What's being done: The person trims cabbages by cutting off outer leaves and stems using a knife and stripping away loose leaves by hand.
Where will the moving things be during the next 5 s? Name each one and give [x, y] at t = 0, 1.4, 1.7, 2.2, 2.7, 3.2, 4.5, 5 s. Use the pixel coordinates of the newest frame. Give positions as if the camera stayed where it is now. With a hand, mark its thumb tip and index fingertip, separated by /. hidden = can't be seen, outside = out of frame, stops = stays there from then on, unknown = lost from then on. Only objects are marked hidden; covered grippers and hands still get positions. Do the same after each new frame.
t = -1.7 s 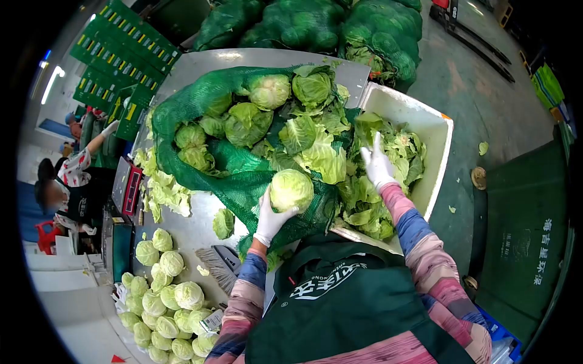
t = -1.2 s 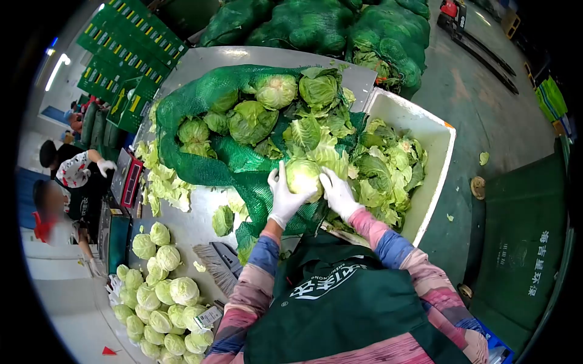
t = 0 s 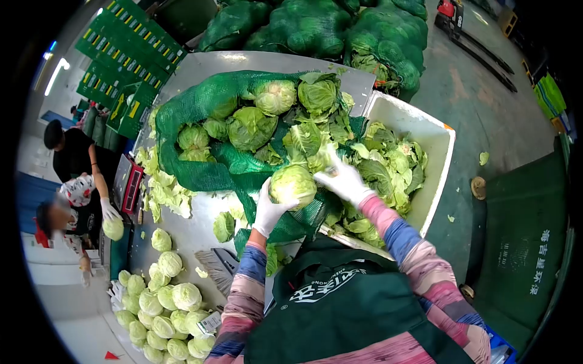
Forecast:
knife: hidden [309, 168] [305, 173] [297, 181] [343, 150] [306, 174] [322, 184] [308, 168]
pale green cabbage: [292, 187] [302, 183] [304, 183] [298, 186] [298, 195] [297, 201] [288, 200] [306, 182]
left hand: [297, 201]/[273, 177] [305, 193]/[286, 167] [302, 198]/[286, 166] [301, 198]/[287, 168] [292, 216]/[278, 188] [297, 216]/[276, 192] [277, 198]/[280, 195] [308, 195]/[274, 165]
right hand: [320, 173]/[336, 146] [314, 174]/[313, 165] [326, 171]/[326, 164] [311, 189]/[305, 164] [346, 164]/[349, 153] [312, 189]/[317, 183] [317, 192]/[319, 183] [316, 184]/[319, 167]

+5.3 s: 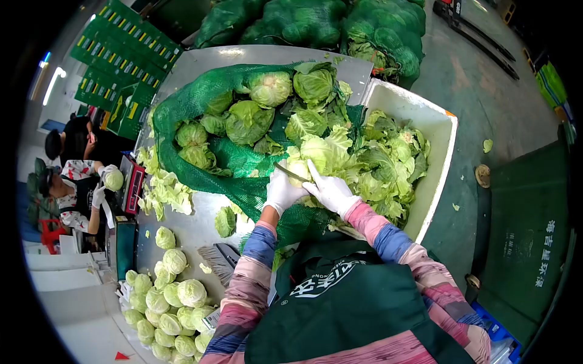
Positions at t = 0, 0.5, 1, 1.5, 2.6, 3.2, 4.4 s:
knife: [294, 175] [309, 156] [308, 178] [306, 171] [348, 168] hidden [316, 165]
pale green cabbage: [295, 176] [298, 177] [279, 189] [262, 187] [166, 235] stops
green cabbage: [197, 157] [197, 157] [197, 157] [197, 157] [197, 157] [201, 163] [282, 196]
left hand: [312, 190]/[283, 160] [306, 190]/[280, 162] [284, 200]/[266, 180] [237, 197]/[264, 179] [165, 146]/[170, 140] [191, 148]/[188, 154] [289, 212]/[261, 181]
right hand: [305, 186]/[310, 160] [312, 165]/[312, 150] [302, 183]/[317, 148] [296, 177]/[306, 152] [341, 178]/[346, 163] [380, 164]/[381, 160] [318, 179]/[322, 171]

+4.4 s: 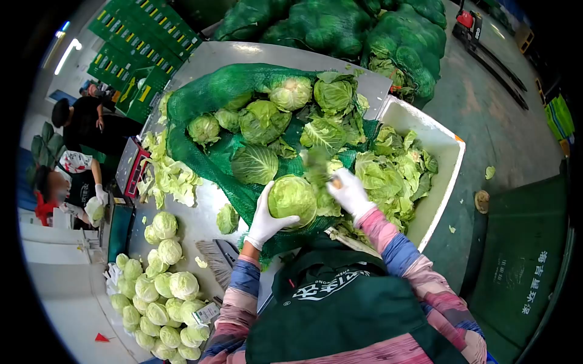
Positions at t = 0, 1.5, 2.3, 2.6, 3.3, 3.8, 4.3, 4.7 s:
knife: [328, 175] [324, 199] [328, 185] [330, 179] [320, 192] [319, 184] [314, 182] [317, 179]
green cabbage: [292, 201] [303, 213] [316, 194] [316, 196] [309, 195] [305, 195] [306, 193] [312, 196]
left hand: [297, 218]/[272, 183] [305, 236]/[274, 200] [310, 197]/[291, 185] [310, 200]/[292, 185] [305, 204]/[289, 194] [297, 203]/[283, 199] [300, 200]/[286, 193] [306, 206]/[288, 195]
right hand: [328, 189]/[333, 181] [333, 213]/[327, 193] [353, 184]/[356, 167] [333, 183]/[333, 167] [328, 202]/[337, 180] [324, 193]/[330, 172] [325, 196]/[332, 170] [341, 169]/[340, 160]

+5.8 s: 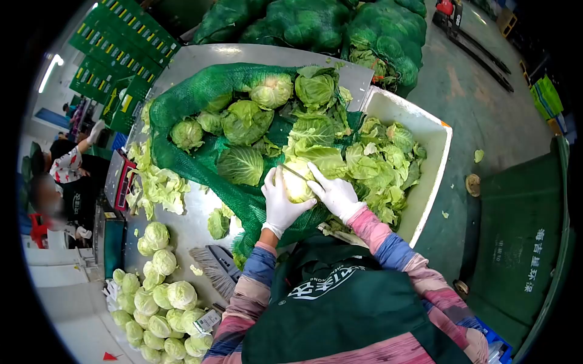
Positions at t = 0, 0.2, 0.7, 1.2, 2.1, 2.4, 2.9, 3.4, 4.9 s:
knife: [297, 174] [341, 156] [302, 152] hidden hidden hidden [320, 162] hidden [316, 150]
green cabbage: [297, 181] [299, 185] [290, 198] [301, 176] [301, 176] [304, 168] [315, 165] [300, 174] [272, 198]
left hand: [311, 203]/[280, 168] [309, 207]/[277, 174] [301, 221]/[264, 189] [300, 198]/[281, 157] [303, 194]/[286, 162] [310, 184]/[286, 153] [317, 188]/[313, 144] [305, 194]/[282, 157] [282, 214]/[252, 188]
right hand: [313, 185]/[313, 162] [337, 164]/[337, 160] [301, 173]/[313, 171] [323, 165]/[325, 162] [345, 157]/[346, 153] [333, 164]/[344, 151] [324, 177]/[334, 162] [341, 165]/[342, 163] [320, 170]/[331, 159]

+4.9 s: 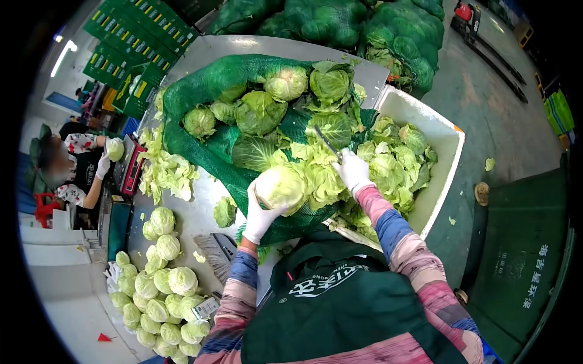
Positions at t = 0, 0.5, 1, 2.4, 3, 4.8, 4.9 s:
knife: [328, 145] [301, 158] [284, 167] [285, 180] [345, 159] [331, 189] [327, 184]
green cabbage: [281, 189] [281, 191] [276, 195] [283, 186] [291, 194] [176, 223] [170, 227]
left hand: [289, 206]/[261, 178] [288, 209]/[262, 183] [286, 206]/[261, 184] [253, 193]/[291, 177] [268, 197]/[300, 187] [175, 229]/[179, 217] [186, 225]/[178, 218]
right hand: [330, 164]/[342, 155] [303, 172]/[313, 154] [286, 181]/[295, 165] [302, 209]/[301, 163] [336, 168]/[345, 139] [332, 197]/[331, 195] [330, 199]/[329, 196]

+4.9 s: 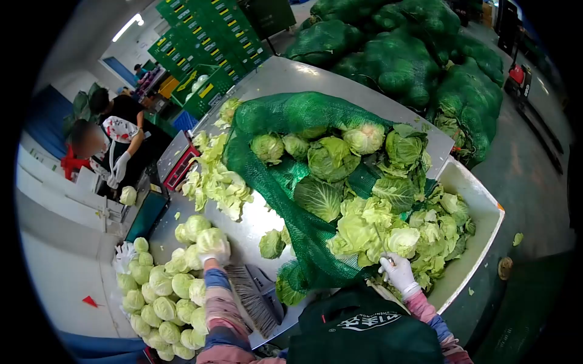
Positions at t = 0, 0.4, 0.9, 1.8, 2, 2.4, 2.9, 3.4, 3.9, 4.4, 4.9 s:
knife: [383, 246] [373, 250] hidden hidden [390, 272] [402, 237] [386, 203] [429, 228] [395, 225] [403, 224] [412, 223]
green cabbage: [212, 243] [203, 213] stops
large leafy green cabbage: [332, 158] [332, 158] [341, 165] [375, 232] [368, 250] [379, 233] [376, 235] [378, 229] [380, 230] [379, 231] [355, 244]
left hand: [227, 244]/[219, 234] [210, 160]/[211, 162] [346, 166]/[322, 156] [352, 218]/[360, 214] [356, 244]/[353, 225] [383, 242]/[371, 207] [390, 243]/[377, 207] [386, 245]/[364, 208] [389, 242]/[369, 207] [389, 246]/[375, 208] [354, 248]/[334, 237]
right hand: [382, 260]/[380, 257] [377, 261]/[377, 257] [446, 250]/[447, 248] [401, 233]/[398, 242] [389, 254]/[386, 261] [394, 257]/[421, 226] [395, 222]/[402, 214] [429, 239]/[436, 226] [400, 244]/[405, 240] [402, 238]/[402, 238] [408, 233]/[404, 231]

